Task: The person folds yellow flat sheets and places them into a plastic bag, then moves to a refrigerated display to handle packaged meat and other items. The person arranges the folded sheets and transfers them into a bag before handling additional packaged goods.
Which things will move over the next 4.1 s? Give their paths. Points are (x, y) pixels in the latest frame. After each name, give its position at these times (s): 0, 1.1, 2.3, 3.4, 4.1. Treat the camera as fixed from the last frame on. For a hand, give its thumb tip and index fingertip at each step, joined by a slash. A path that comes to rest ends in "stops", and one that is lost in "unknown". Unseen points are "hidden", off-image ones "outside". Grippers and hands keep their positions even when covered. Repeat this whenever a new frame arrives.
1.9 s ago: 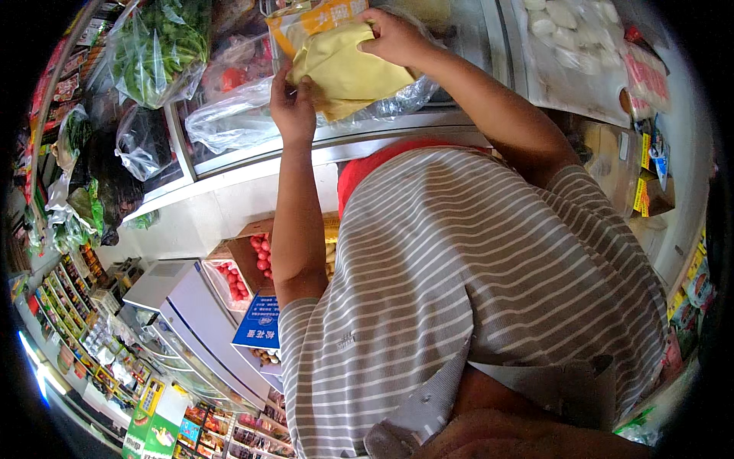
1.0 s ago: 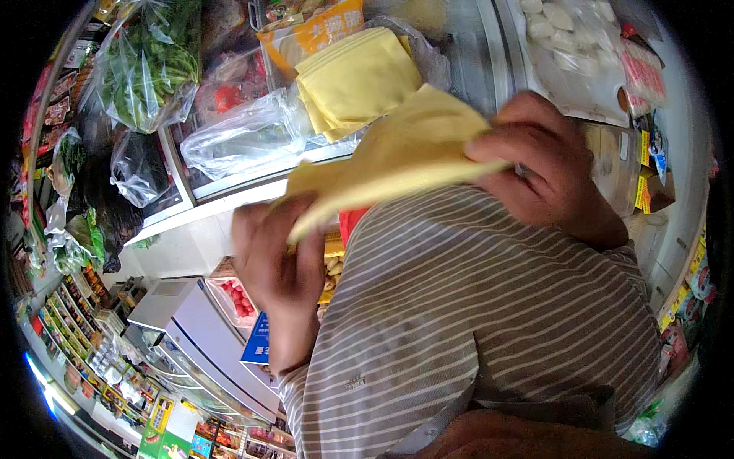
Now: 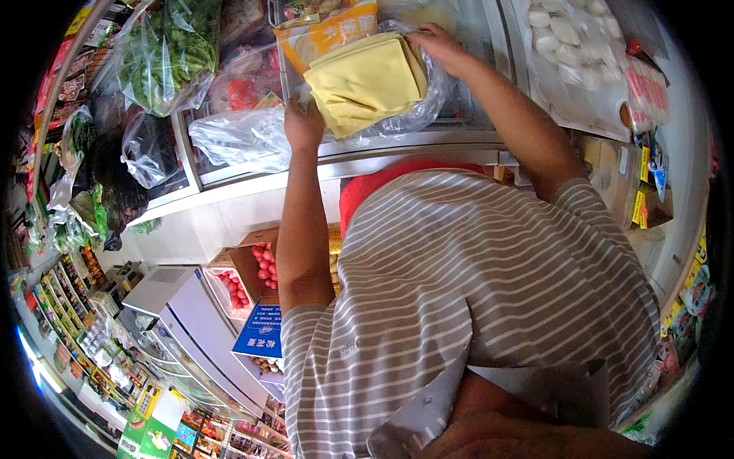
stack of folded yellow tofu sheets: (366, 85) (360, 93) (339, 101) (339, 101) (368, 80)
clear crinkled plastic bag: (407, 92) (352, 84) (371, 93) (371, 93) (361, 75)
clear plastic bag with handles: (239, 138) (239, 138) (235, 146) (230, 135) (235, 121)
left hand: (312, 101)/(302, 98) (273, 118)/(272, 110) (227, 152)/(217, 154) (245, 153)/(226, 126) (318, 92)/(308, 75)
right hand: (407, 38)/(408, 35) (431, 52)/(427, 41) (453, 72)/(455, 57) (272, 94)/(252, 86) (430, 59)/(428, 37)

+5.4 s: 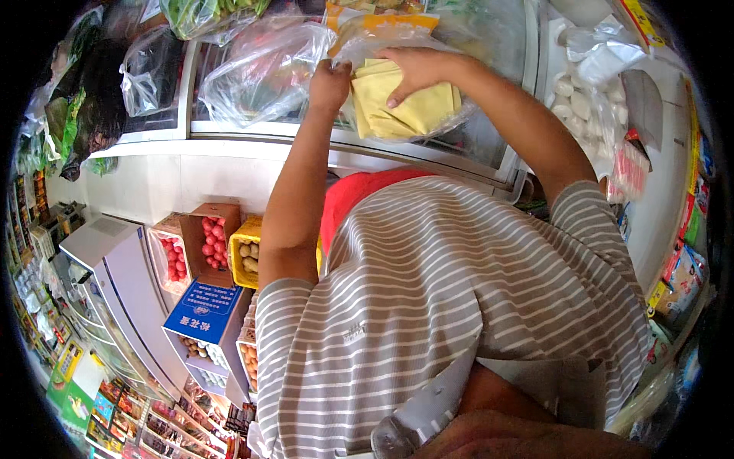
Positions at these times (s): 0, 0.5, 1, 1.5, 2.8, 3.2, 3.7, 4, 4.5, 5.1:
stack of folded yellow tofu sheets: (401, 101) (406, 112) (400, 126) (400, 126) (290, 77) (303, 88) (285, 114) (268, 136) (287, 66) (274, 80)
clear crinkled plastic bag: (404, 71) (422, 77) (418, 83) (414, 81) (353, 74) stops
clear plastic bag with handles: (264, 73) (264, 73) (264, 73) (264, 73) (254, 58) (247, 68) (246, 62) (251, 80) (239, 72) (258, 67)
left hand: (347, 66)/(337, 69) (376, 70)/(372, 74) (362, 79)/(367, 79) (368, 88)/(359, 76) (239, 101)/(251, 102) (230, 100)/(234, 102) (209, 68)/(218, 86) (210, 120)/(198, 120) (247, 134)/(254, 135) (211, 105)/(204, 80)
right hand: (395, 103)/(384, 63) (417, 128)/(400, 81) (420, 141)/(388, 100) (420, 138)/(397, 105) (294, 74)/(308, 65) (310, 90)/(321, 77) (295, 128)/(290, 91) (279, 140)/(260, 102) (290, 55)/(291, 52) (331, 105)/(332, 80)

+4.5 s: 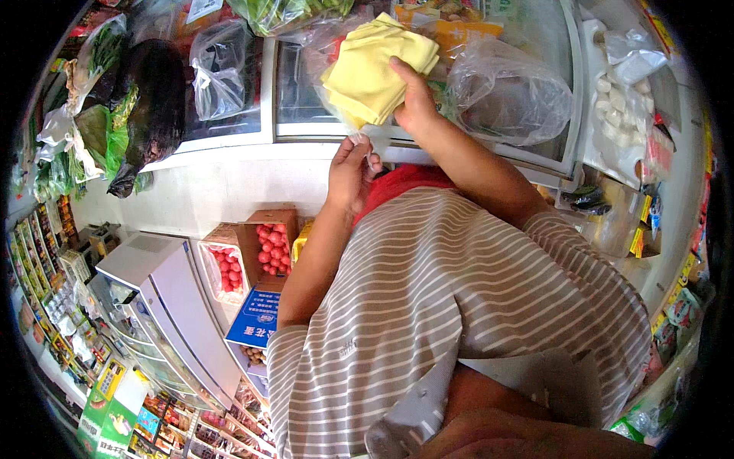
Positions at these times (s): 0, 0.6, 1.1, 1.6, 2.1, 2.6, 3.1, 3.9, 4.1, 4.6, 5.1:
stack of folded yellow tofu sheets: (376, 70) (367, 84) (369, 82) (212, 241) (161, 285) (124, 325) (128, 326) (140, 307) stops
clear plastic bag with handles: (338, 75) (353, 70) (375, 76) (218, 244) (162, 287) (124, 327) (128, 328) (140, 307) stops
left hand: (358, 138)/(363, 138) (330, 107)/(305, 80) (314, 110)/(309, 79) (178, 267)/(188, 239) (146, 305)/(151, 298) (119, 354)/(119, 350) (129, 341)/(130, 338) (149, 324)/(154, 333) (156, 320)/(161, 324) (142, 332)/(143, 334) (135, 328)/(136, 331)
right hand: (394, 61)/(384, 56) (423, 109)/(421, 84) (429, 29)/(419, 17) (191, 259)/(164, 241) (138, 261)/(128, 261) (99, 257)/(96, 257) (111, 221)/(109, 217) (102, 298)/(99, 298) (103, 294)/(101, 292) stops

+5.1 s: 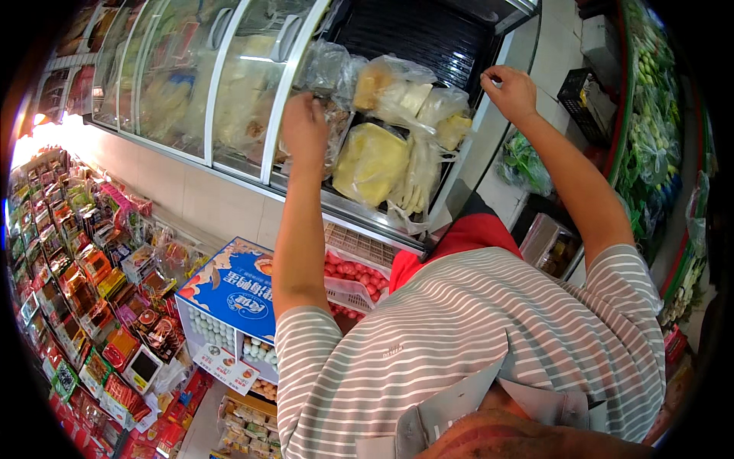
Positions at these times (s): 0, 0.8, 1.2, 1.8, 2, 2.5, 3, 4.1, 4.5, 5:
left hand: (318, 101)/(307, 93) (352, 56)/(349, 57) (585, 174)/(590, 159) (533, 188)/(521, 185) (555, 210)/(548, 208) (587, 243)/(588, 230) (587, 155)/(582, 146) outside outside outside
right hand: (486, 77)/(489, 76) (475, 105)/(475, 97) (554, 189)/(554, 180) (552, 277)/(555, 276) (556, 289)/(559, 289) (562, 292)/(564, 289) (594, 216)/(599, 216) outside outside outside

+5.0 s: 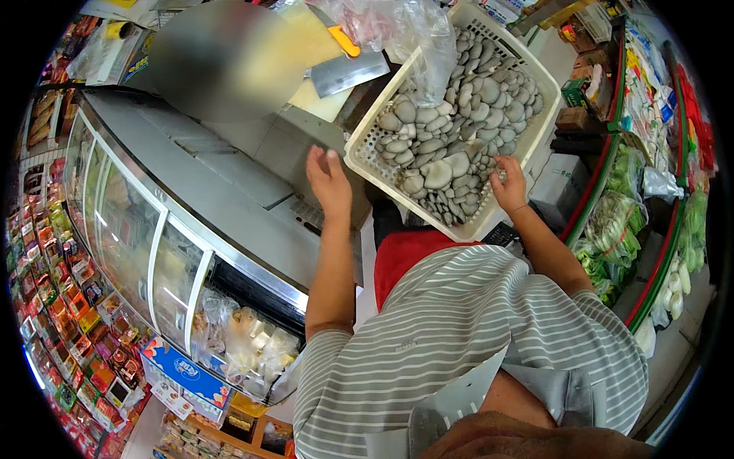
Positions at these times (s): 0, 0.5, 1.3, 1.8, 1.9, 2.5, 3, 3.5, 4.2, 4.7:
piece of raw pork: (378, 20) (378, 20) (378, 20) (378, 20) (378, 20) (378, 20) (378, 20) (378, 20) (372, 16) outside
translucent white plastic meat bag: (384, 22) (384, 22) (384, 22) (384, 22) (384, 22) (384, 22) (384, 22) (384, 22) (370, 12) outside
small pale food scrap: hidden hidden (410, 244) (428, 321) hidden hidden hidden hidden hidden hidden
left hand: (334, 151)/(316, 145) (357, 55)/(341, 51) (411, 253)/(405, 250) (433, 321)/(430, 321) (428, 327)/(426, 328) (435, 327)/(440, 323) (417, 336)/(420, 334) (369, 372)/(366, 366) (281, 371)/(282, 365) (267, 322)/(264, 315)
right hand: (493, 173)/(496, 158) (493, 171)/(498, 160) (486, 153)/(488, 139) (479, 124)/(477, 109) (478, 120)/(478, 104) outside outside (376, 178)/(356, 152) outside outside

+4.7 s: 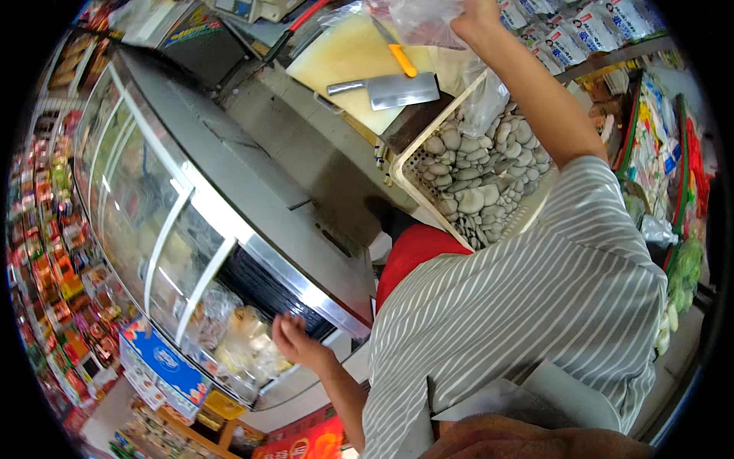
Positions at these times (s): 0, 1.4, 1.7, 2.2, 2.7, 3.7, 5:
piece of raw pork: (427, 16) (290, 405) (290, 396) (295, 380) (264, 359) (273, 370) (273, 370)
translucent white plastic meat bag: (427, 21) (305, 403) (305, 399) (308, 390) (282, 412) (389, 427) hidden
left hand: (287, 322)/(282, 314) (281, 404)/(272, 385) (284, 402)/(275, 383) (282, 394)/(280, 377) (289, 448)/(284, 436) (391, 437)/(388, 434) (403, 363)/(404, 361)
right hand: outside (273, 384)/(280, 383) (276, 383)/(283, 383) (301, 380)/(292, 363) (263, 353)/(255, 347) (307, 393)/(293, 389) (314, 358)/(302, 356)

